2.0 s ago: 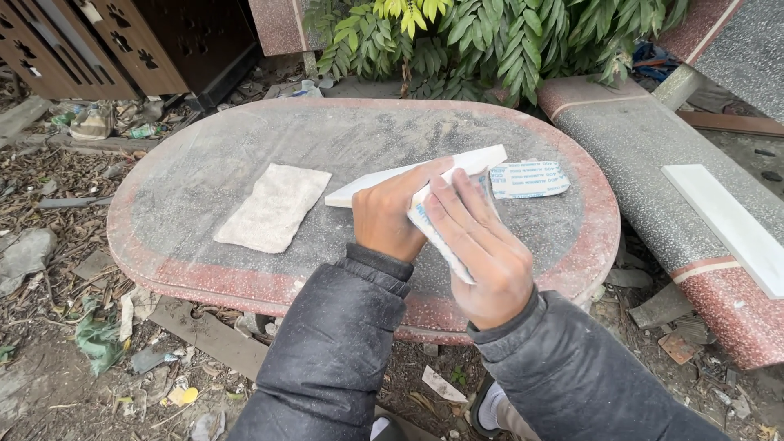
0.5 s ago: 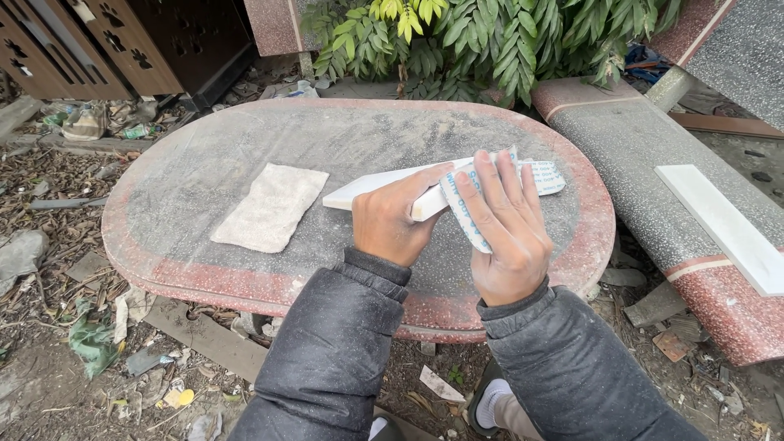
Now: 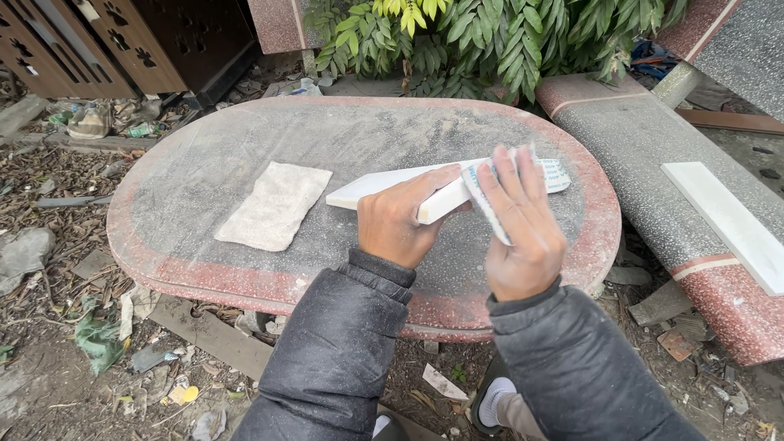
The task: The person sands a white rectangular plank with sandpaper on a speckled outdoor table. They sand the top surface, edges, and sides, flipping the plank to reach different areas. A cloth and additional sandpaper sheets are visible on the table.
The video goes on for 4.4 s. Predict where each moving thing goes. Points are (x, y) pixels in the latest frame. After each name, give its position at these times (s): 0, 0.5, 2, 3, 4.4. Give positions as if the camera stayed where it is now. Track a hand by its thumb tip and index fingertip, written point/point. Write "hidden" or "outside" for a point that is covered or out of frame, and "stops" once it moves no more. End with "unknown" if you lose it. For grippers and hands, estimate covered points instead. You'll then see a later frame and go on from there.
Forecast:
white rectangular plank: (414, 179) (407, 180) (417, 179) (419, 179) (395, 265)
reddish sandpaper with printed back: (496, 194) (464, 200) (480, 197) (455, 216) (479, 344)
left hand: (454, 198)/(454, 177) (450, 201)/(445, 181) (456, 196)/(453, 176) (467, 201)/(462, 187) (462, 374)/(389, 324)
right hand: (479, 214)/(459, 184) (477, 219)/(450, 192) (465, 227)/(451, 193) (480, 235)/(464, 191) (489, 337)/(470, 315)

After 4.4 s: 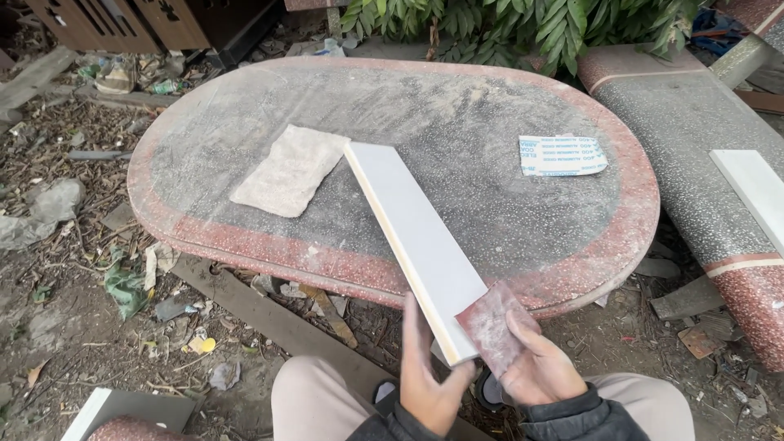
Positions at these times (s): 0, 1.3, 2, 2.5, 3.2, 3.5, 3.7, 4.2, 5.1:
white rectangular plank: (414, 239) (531, 232) (541, 225) (535, 226) (520, 235) (518, 235) (494, 239) (497, 234) (511, 226)
reddish sandpaper with printed back: (496, 326) (599, 257) (497, 217) (487, 218) (566, 203) (585, 198) (521, 209) (501, 224) (451, 220)
left hand: (476, 355)/(405, 299) (409, 244)/(401, 231) (439, 258)/(394, 254) (435, 257)/(391, 254) (428, 259)/(385, 260) (424, 258)/(380, 259) (422, 257)/(377, 258) (413, 259)/(369, 262) (419, 254)/(377, 257)
right hand: (507, 319)/(489, 296) (615, 256)/(606, 254) (432, 265)/(446, 213) (462, 246)/(452, 223) (535, 223)/(526, 206) (553, 217)/(539, 203) (519, 226)/(499, 217) (523, 224)/(508, 215) (466, 230)/(455, 221)

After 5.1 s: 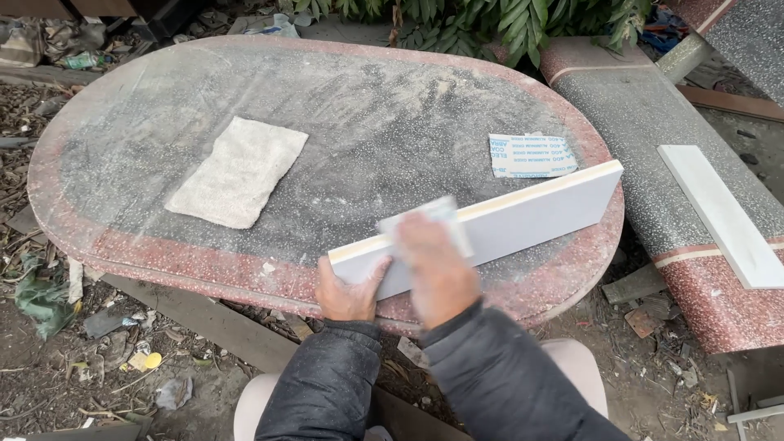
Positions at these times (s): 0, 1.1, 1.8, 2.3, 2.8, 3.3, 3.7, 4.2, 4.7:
white rectangular plank: (484, 230) (481, 234) (485, 238) (497, 238) (494, 233) (497, 237) (499, 233) (492, 240) (493, 240)
reddish sandpaper with printed back: (425, 229) (661, 216) (551, 304) (540, 291) (522, 275) (569, 248) (487, 229) (531, 219) (517, 248)
left hand: (389, 262)/(343, 266) (390, 268)/(342, 271) (396, 268)/(345, 270) (403, 275)/(355, 274) (401, 270)/(351, 273) (404, 274)/(353, 278) (406, 275)/(357, 278) (405, 281)/(356, 281) (394, 282)/(347, 282)
right hand: (442, 240)/(429, 230) (685, 197)/(661, 217) (556, 302)/(555, 282) (562, 302)/(558, 287) (538, 272)/(539, 261) (566, 234)/(573, 229) (468, 239)/(460, 233) (496, 235)/(488, 213) (504, 243)/(495, 220)

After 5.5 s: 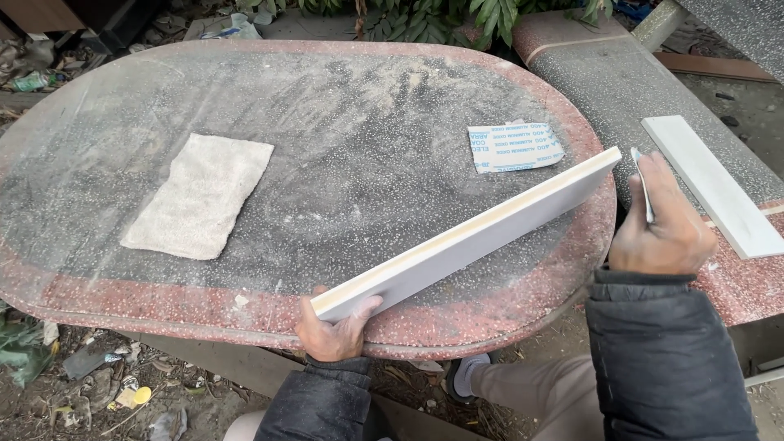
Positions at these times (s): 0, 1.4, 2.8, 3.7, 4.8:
white rectangular plank: (472, 239) (452, 233) (454, 231) (449, 243) (469, 232)
reddish sandpaper with printed back: (641, 184) (582, 148) (589, 140) (473, 206) (353, 266)
left hand: (377, 305)/(326, 291) (370, 293)/(324, 283) (374, 287)/(327, 284) (377, 286)/(328, 289) (385, 287)/(346, 297)
right hand: (615, 179)/(614, 164) (560, 177)/(540, 162) (568, 158)/(554, 135) (451, 228)/(444, 208) (338, 296)/(324, 285)

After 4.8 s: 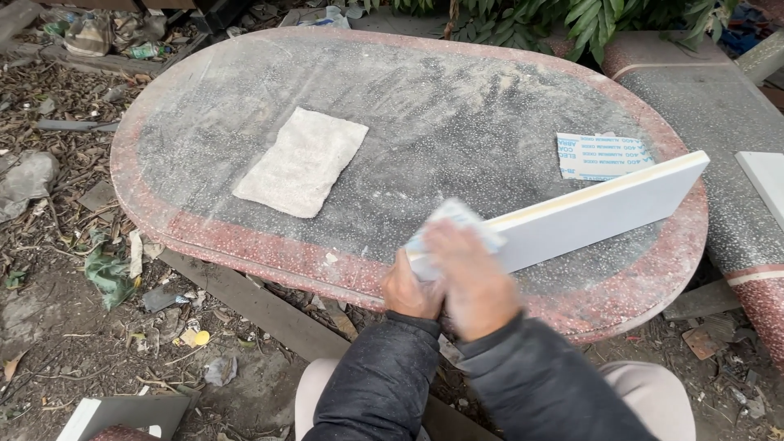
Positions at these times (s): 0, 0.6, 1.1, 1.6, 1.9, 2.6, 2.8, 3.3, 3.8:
reddish sandpaper with printed back: (454, 233) (482, 217) (475, 232) (460, 229) outside (646, 245) (646, 246) (649, 244) (658, 245)
off-white cloth: (301, 162) (301, 162) (301, 162) (301, 162) (301, 162) (301, 162) (322, 145) (295, 153) (474, 253)
left hand: (465, 265)/(426, 268) (470, 265)/(425, 267) (460, 263)/(415, 257) (449, 264)/(411, 256) (459, 261)/(408, 249) (430, 217)/(390, 242) (358, 180)/(308, 153) (277, 134)/(275, 150) (509, 253)/(498, 239)
right hand: (435, 258)/(425, 246) (477, 243)/(467, 222) (472, 255)/(457, 242) (466, 254)/(443, 236) (767, 171)/(762, 162) (655, 258)/(673, 260) (659, 258)/(696, 233) (640, 261)/(678, 232) (697, 251)/(721, 228)

